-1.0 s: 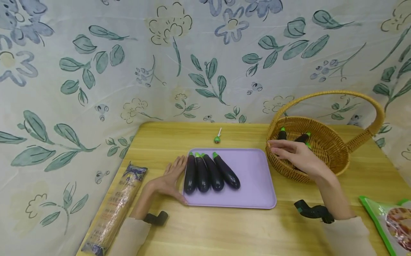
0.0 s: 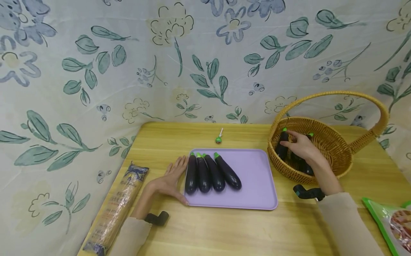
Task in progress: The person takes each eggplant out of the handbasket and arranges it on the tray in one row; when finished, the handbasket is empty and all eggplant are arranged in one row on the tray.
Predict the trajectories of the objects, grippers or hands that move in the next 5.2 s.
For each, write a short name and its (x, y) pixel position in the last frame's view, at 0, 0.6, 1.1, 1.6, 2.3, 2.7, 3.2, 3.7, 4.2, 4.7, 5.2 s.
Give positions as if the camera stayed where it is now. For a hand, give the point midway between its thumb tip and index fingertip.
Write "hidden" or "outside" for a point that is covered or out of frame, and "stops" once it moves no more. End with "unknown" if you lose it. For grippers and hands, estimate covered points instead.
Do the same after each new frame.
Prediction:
dark purple eggplant: (282, 145) (282, 145) (282, 145) (282, 145) (282, 146) (286, 144) (298, 151) (287, 172) (249, 168) (241, 170) (240, 173)
right hand: (288, 136) (291, 138) (289, 139) (289, 140) (288, 139) (294, 137) (306, 144) (292, 161) (250, 162) (241, 165) (241, 167)

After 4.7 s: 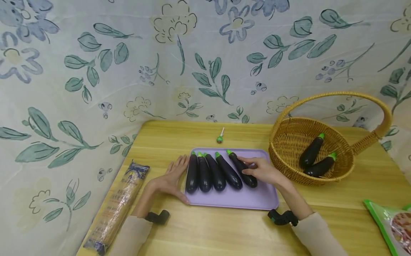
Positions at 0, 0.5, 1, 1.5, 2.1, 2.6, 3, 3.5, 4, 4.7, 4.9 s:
right hand: (243, 165) (242, 167) (242, 169) (243, 169) (256, 164) (304, 133) (322, 132) (321, 138) (321, 143) stops

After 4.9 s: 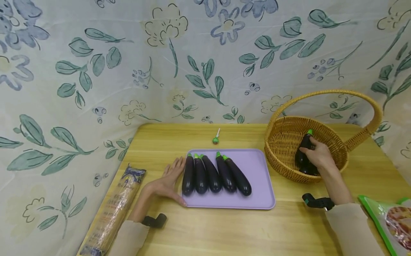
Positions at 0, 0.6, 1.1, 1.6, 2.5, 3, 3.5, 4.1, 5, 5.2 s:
dark purple eggplant: (304, 149) (301, 148) (297, 146) (299, 151) (264, 172) (251, 170) (249, 171) stops
right hand: (312, 141) (307, 140) (303, 138) (302, 142) (264, 163) (249, 163) (247, 166) (250, 165) (267, 156) (284, 149)

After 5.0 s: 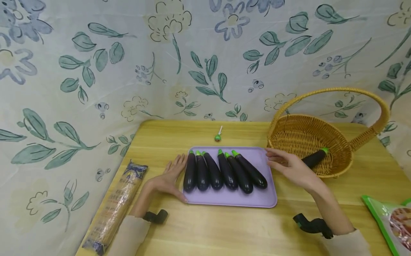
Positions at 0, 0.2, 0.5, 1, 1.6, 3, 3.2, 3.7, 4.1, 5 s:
dark purple eggplant: (313, 159) (313, 159) (313, 159) (310, 161) (310, 160) (301, 153) (301, 153) (300, 153) (300, 153) (308, 148)
right hand: (270, 155) (287, 147) (310, 143) (322, 148) (320, 149) (304, 144) (304, 144) (304, 146) (305, 147) (315, 144)

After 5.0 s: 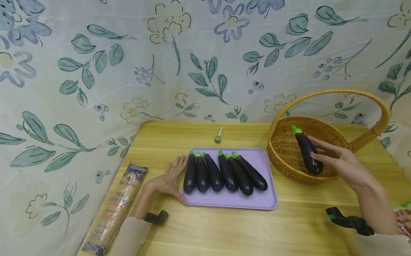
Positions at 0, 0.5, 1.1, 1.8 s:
dark purple eggplant: (308, 151) (287, 167) (267, 173) hidden
right hand: (315, 146) (294, 160) (268, 168) unknown

